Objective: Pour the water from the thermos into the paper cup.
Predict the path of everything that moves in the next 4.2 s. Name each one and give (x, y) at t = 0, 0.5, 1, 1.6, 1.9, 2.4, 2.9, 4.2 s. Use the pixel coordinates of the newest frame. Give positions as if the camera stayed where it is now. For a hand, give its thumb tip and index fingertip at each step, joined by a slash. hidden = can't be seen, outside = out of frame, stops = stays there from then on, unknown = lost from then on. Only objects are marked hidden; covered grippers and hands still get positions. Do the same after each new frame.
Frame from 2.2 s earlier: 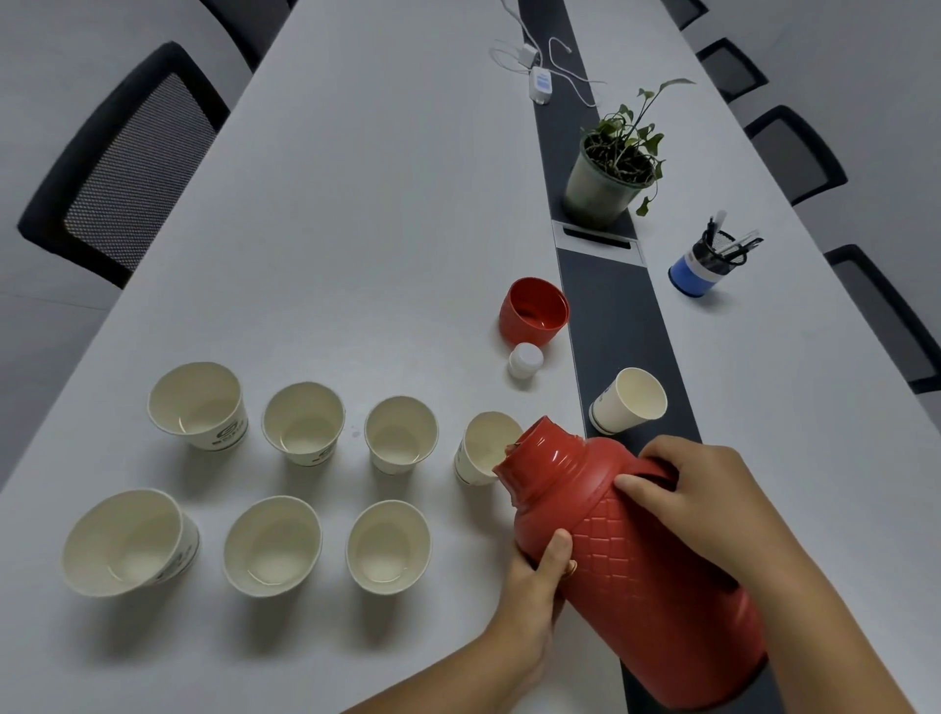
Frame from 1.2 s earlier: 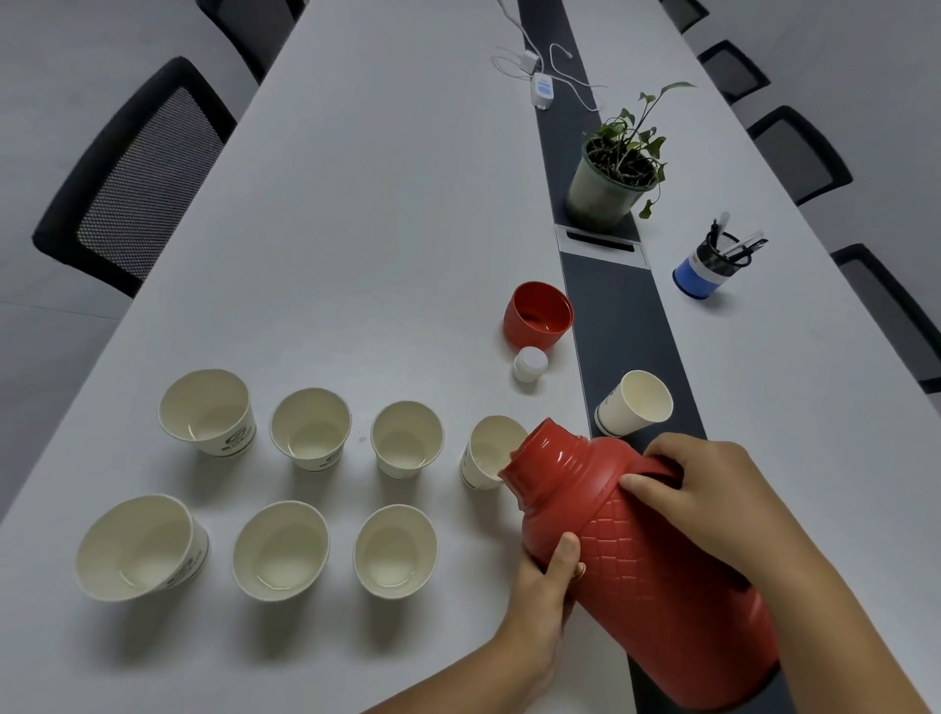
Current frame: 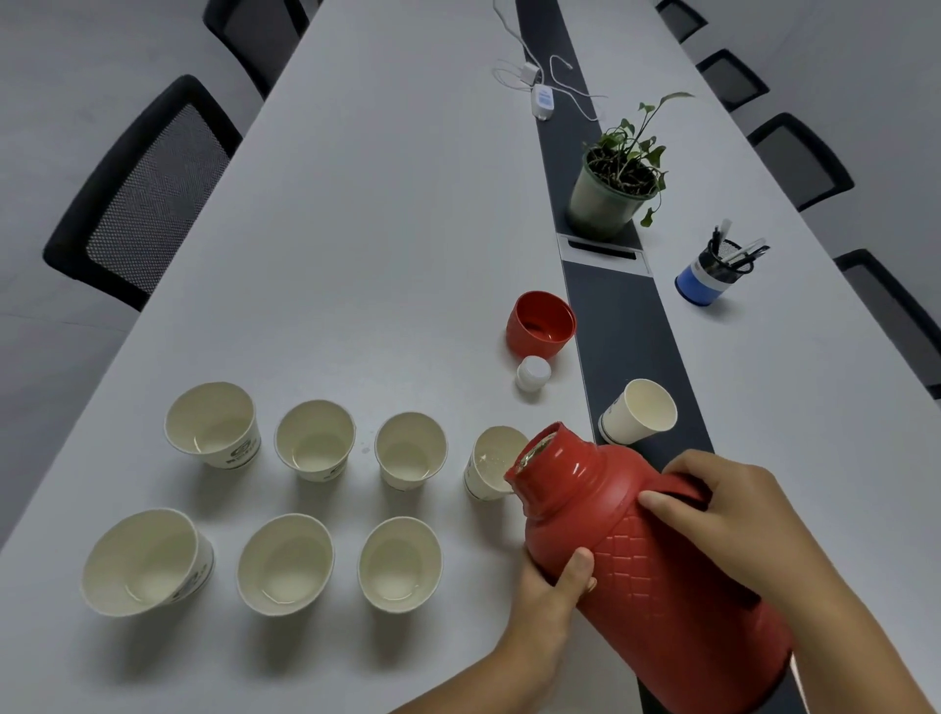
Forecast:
red thermos: (650, 574) (632, 436) (473, 281) (450, 310) (457, 310) stops
white paper cup: (640, 411) (640, 411) (640, 411) (640, 411) (640, 411) (641, 411) (564, 532) (490, 555)
left hand: (610, 549)/(577, 521) (665, 524)/(593, 380) (484, 326)/(457, 231) (462, 356)/(425, 284) (481, 341)/(430, 275) (479, 336)/(414, 267) (460, 367)/(397, 306) (455, 368)/(385, 299)
right hand: (633, 491)/(651, 496) (710, 473)/(743, 460) (520, 311)/(541, 306) (507, 335)/(507, 321) (633, 429)/(662, 411) (605, 422)/(662, 400) (524, 569)/(571, 519) (525, 371)/(543, 337)

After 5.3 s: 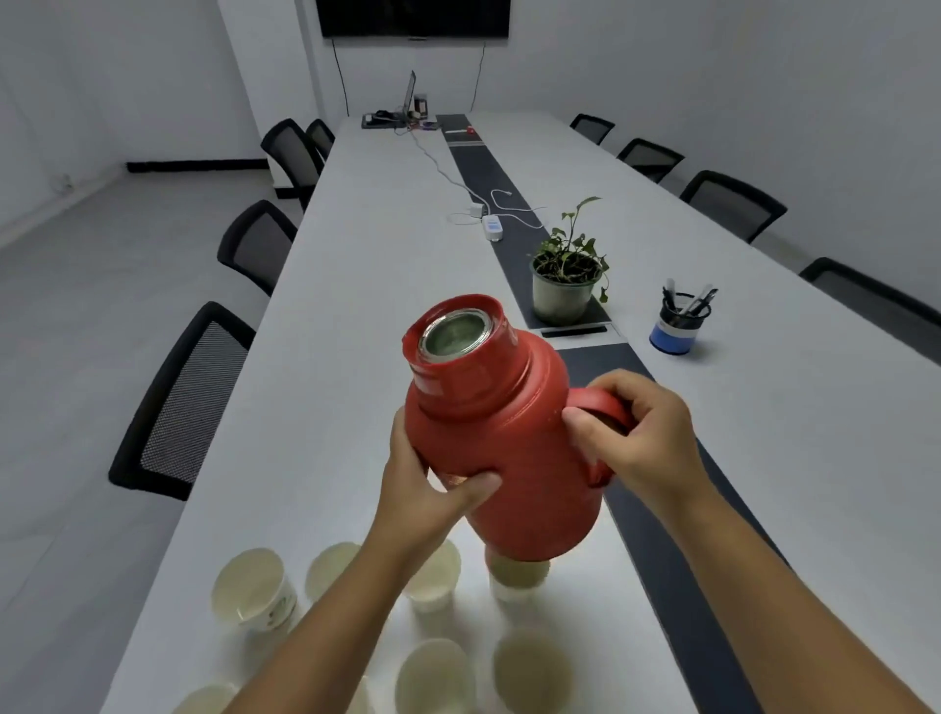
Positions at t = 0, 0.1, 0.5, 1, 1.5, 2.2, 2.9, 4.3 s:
red thermos: (503, 434) (546, 483) outside outside outside outside outside (532, 394)
left hand: (498, 489)/(451, 400) (536, 535)/(485, 441) outside/(589, 620) outside outside outside outside (534, 447)/(494, 361)
right hand: (552, 416)/(574, 416) (595, 455)/(624, 461) (722, 660)/(745, 674) outside outside/(683, 713) (629, 690)/(655, 695) (638, 697)/(664, 695) (569, 401)/(584, 387)

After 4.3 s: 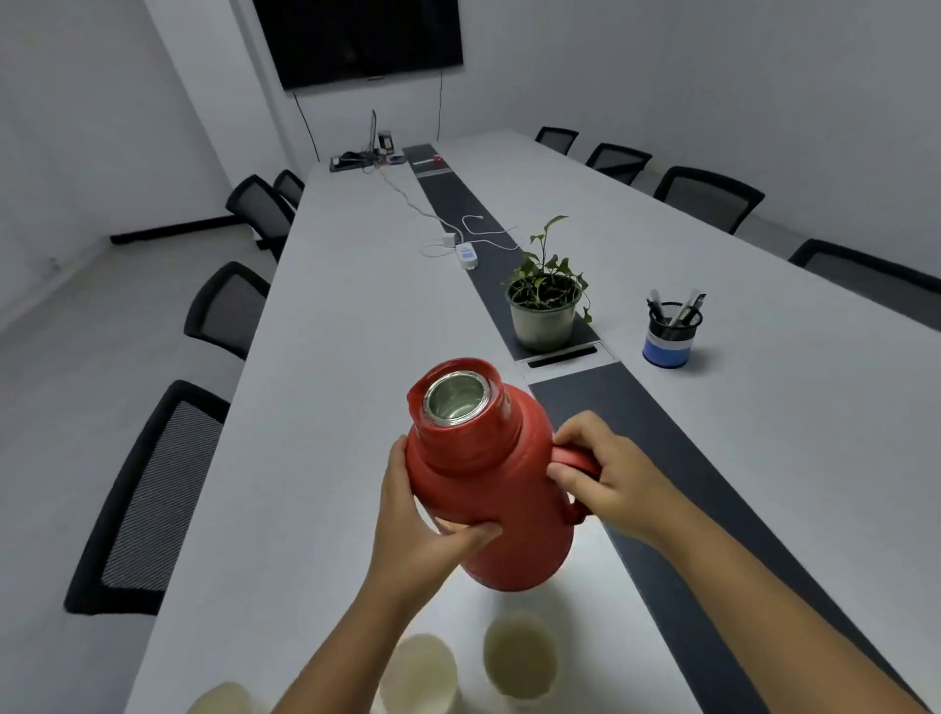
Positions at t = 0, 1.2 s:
red thermos: (490, 478) (401, 508)
left hand: (504, 537)/(447, 436) (400, 689)/(366, 625)
right hand: (541, 468)/(553, 454) (569, 600)/(562, 572)

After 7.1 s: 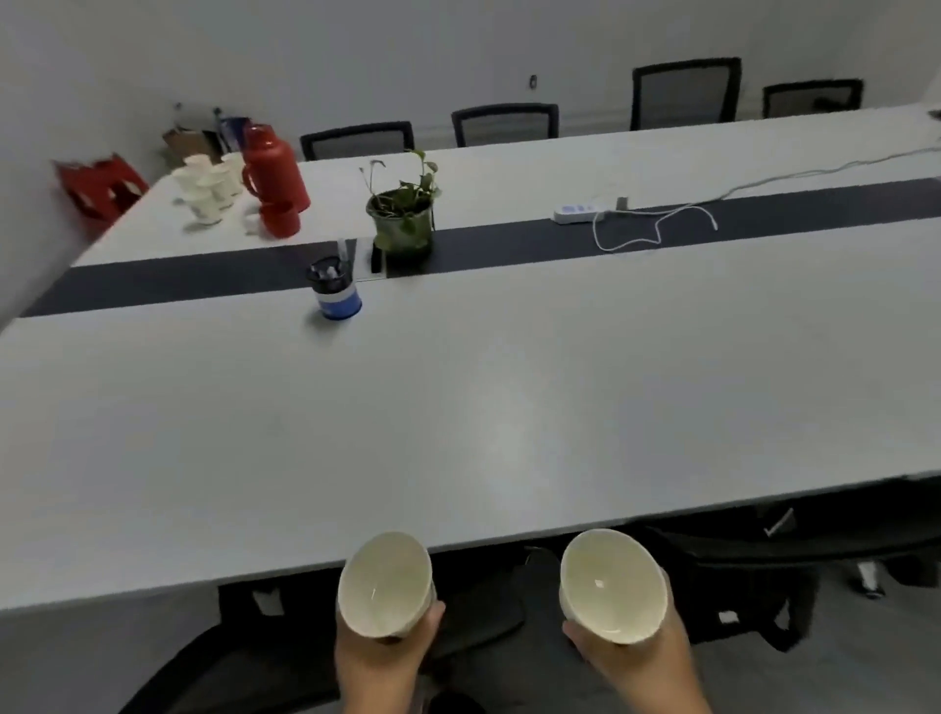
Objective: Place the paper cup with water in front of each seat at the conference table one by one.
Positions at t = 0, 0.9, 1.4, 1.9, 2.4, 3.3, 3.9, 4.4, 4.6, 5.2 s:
white paper cup: (612, 587) (446, 353) (477, 342) (627, 308) stops
white paper cup: (387, 587) (276, 348) (285, 348) (285, 348) (285, 348) (285, 348) (285, 348) hidden hidden hidden
left hand: (453, 612)/(384, 571) (307, 355)/(264, 355) (379, 394)/(354, 372) (503, 363)/(492, 373) (507, 362)/(493, 375) (454, 408)/(456, 388) outside outside outside outside
right hand: (561, 647)/(615, 567) (426, 395)/(452, 354) (455, 375)/(485, 346) (601, 331)/(634, 312) (607, 330)/(640, 315) (561, 380)/(562, 359) outside outside outside outside

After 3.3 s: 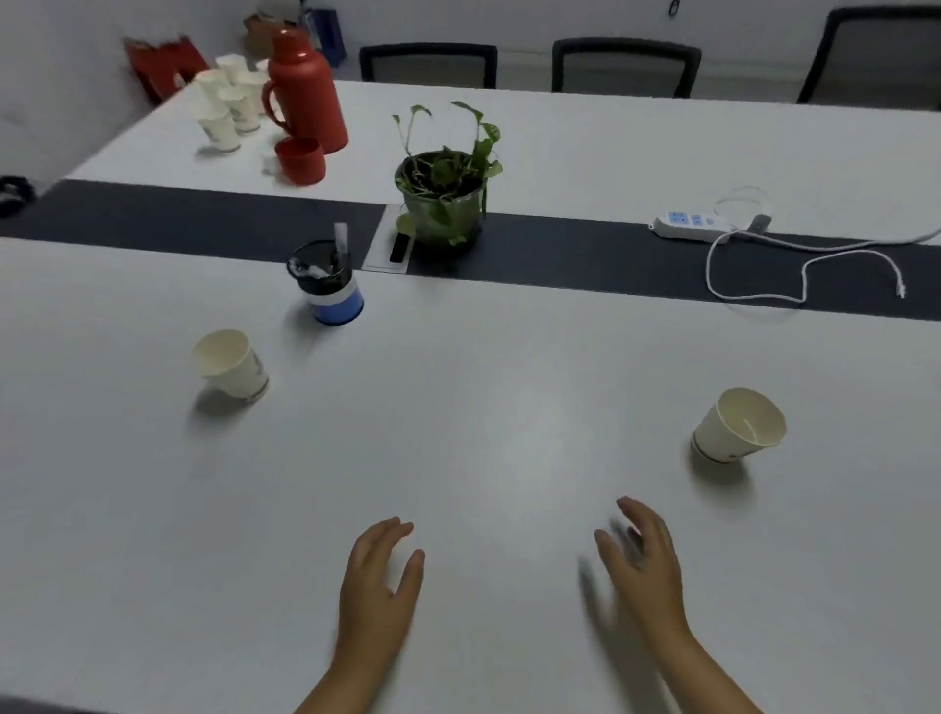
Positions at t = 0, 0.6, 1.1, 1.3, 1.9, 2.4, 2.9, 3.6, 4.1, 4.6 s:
left hand: (419, 553)/(427, 529) outside outside outside outside outside outside (45, 110)/(61, 105) (166, 81)/(169, 68) (215, 87)/(244, 77)
right hand: (598, 535)/(607, 500) outside outside outside outside outside outside (42, 108)/(44, 93) (158, 95)/(164, 84) (210, 106)/(219, 92)

